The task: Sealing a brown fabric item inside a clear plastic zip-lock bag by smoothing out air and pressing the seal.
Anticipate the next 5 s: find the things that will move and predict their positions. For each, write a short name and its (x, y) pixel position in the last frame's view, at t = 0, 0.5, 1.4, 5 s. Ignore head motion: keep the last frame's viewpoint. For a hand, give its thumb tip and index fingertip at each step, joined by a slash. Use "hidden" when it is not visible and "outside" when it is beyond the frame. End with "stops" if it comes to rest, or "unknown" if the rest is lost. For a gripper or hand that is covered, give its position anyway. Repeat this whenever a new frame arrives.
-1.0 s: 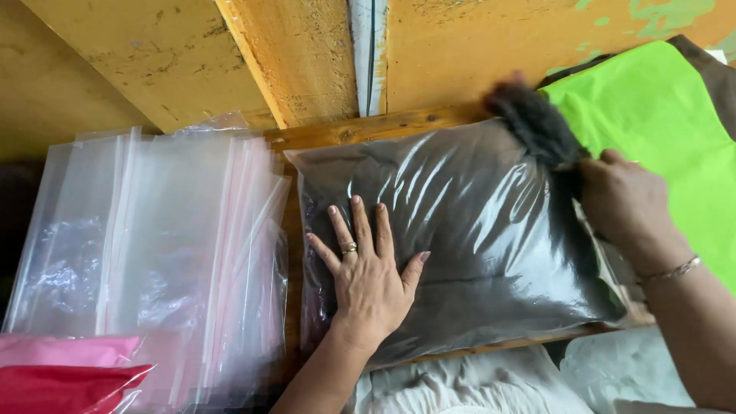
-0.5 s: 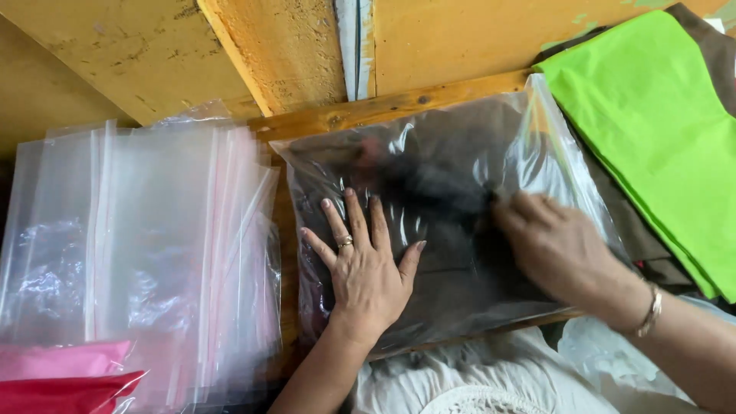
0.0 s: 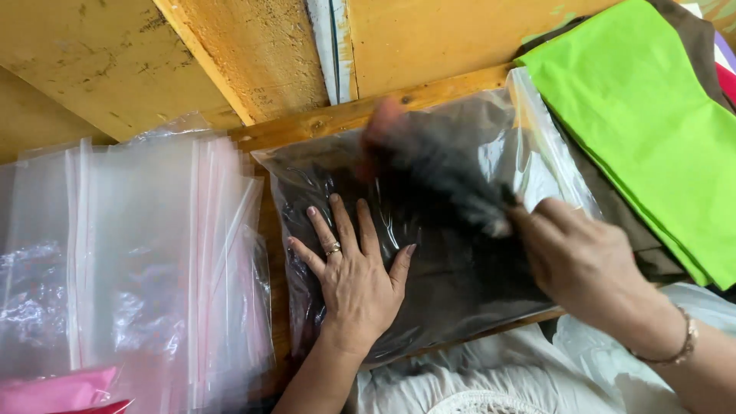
clear zip-lock bag with brown fabric: (428, 224) (420, 231) (413, 239) hidden
black feather duster: (460, 186) (564, 148) (580, 168) (580, 168)
left hand: (412, 246)/(360, 202) (349, 247)/(318, 224) (310, 240)/(255, 226) unknown
right hand: (533, 220)/(520, 199) (562, 163)/(578, 141) (520, 216)/(537, 194) unknown

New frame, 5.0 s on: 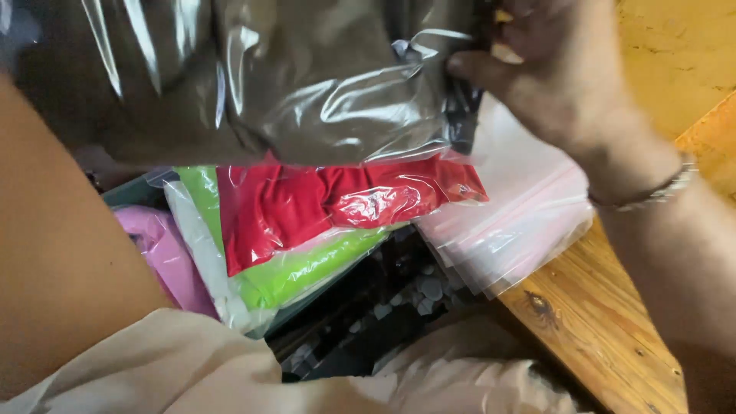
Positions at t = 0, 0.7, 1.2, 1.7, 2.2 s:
clear zip-lock bag with brown fabric: (247, 52) (284, 112) (370, 121) (370, 121) hidden
right hand: (456, 70)/(461, 1) (397, 112)/(396, 53) (589, 184)/(599, 126) outside outside

